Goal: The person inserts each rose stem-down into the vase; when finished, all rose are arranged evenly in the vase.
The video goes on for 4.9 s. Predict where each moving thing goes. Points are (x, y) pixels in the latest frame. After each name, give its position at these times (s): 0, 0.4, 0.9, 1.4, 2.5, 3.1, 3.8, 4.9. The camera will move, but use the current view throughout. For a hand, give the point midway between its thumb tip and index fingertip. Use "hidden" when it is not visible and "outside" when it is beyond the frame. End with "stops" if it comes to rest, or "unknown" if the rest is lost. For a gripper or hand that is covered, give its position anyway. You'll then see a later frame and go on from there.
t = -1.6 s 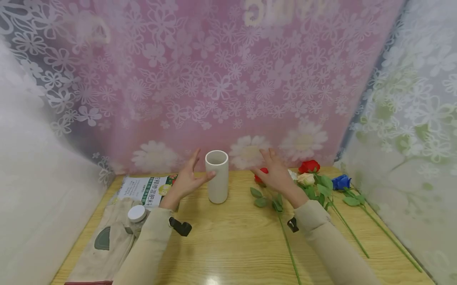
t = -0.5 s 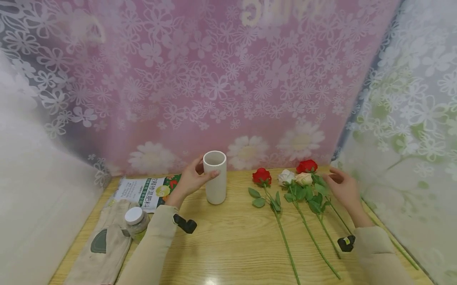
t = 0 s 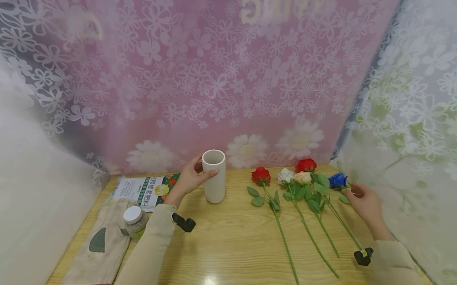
blue rose: (338, 181) (338, 181) (338, 181) (342, 182) (339, 168) (328, 144) (309, 121) (313, 102)
right hand: (350, 187) (357, 193) (362, 199) (362, 203) (356, 194) (335, 172) (304, 154) (284, 129)

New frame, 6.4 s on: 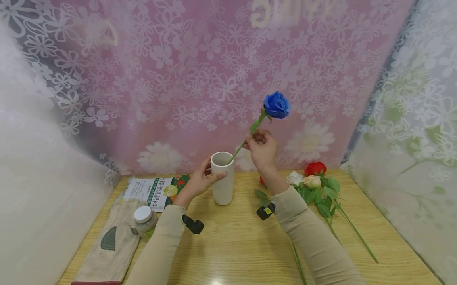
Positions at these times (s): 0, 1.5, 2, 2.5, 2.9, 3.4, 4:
blue rose: (276, 106) (230, 117) (220, 128) (216, 135) (195, 145) stops
right hand: (253, 135) (233, 146) (231, 148) (230, 152) (241, 148) (281, 147) (318, 159)

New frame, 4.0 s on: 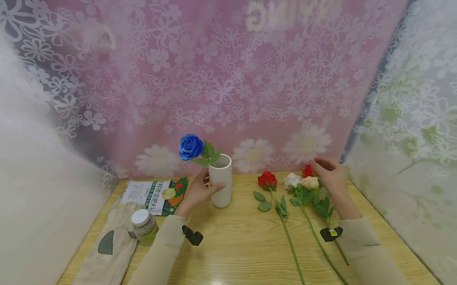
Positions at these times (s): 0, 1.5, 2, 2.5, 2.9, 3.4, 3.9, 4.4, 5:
red rose: (308, 171) (308, 171) (313, 170) (316, 170) (317, 160) (322, 139) (322, 129) (322, 118) (318, 109)
right hand: (315, 160) (343, 200) (342, 203) (341, 205) (345, 198) (338, 180) (328, 168) (313, 162) (295, 152)

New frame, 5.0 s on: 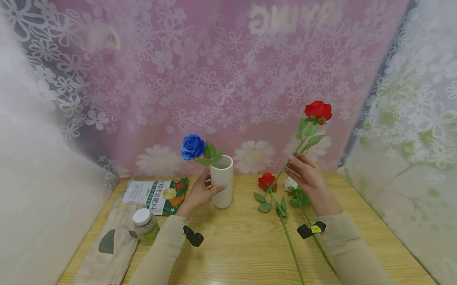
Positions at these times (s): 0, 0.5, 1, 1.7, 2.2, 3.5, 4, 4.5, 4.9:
red rose: (318, 112) (319, 114) (322, 120) (300, 111) (279, 101) (244, 117) stops
right hand: (296, 154) (289, 145) (282, 140) (262, 143) (248, 147) (247, 152) (280, 161) (309, 173) (318, 187)

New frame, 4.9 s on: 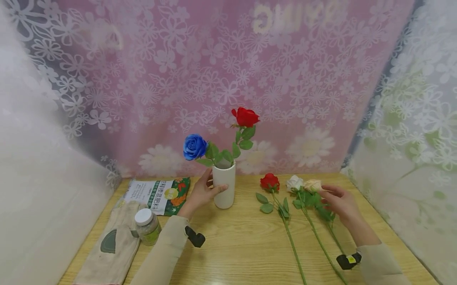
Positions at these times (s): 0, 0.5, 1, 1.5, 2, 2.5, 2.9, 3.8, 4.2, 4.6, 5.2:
peach rose: (312, 185) (312, 185) (314, 185) (313, 185) (314, 184) (317, 184) (314, 169) (327, 140) (326, 131) (324, 126) (326, 125)
right hand: (321, 188) (326, 203) (326, 211) (328, 212) (331, 211) (332, 212) (329, 199) (321, 170) (309, 160) (295, 151) (290, 143)

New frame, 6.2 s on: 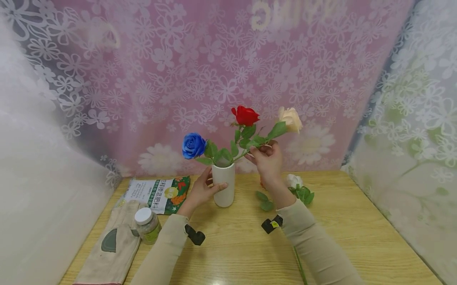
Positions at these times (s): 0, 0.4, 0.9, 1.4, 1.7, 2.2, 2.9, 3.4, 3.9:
peach rose: (290, 120) (272, 121) (259, 117) (256, 115) (259, 115) (255, 116) (249, 116) (248, 118) (243, 122)
right hand: (259, 144) (248, 148) (241, 149) (241, 146) (241, 146) (240, 148) (236, 148) (235, 150) (232, 158)

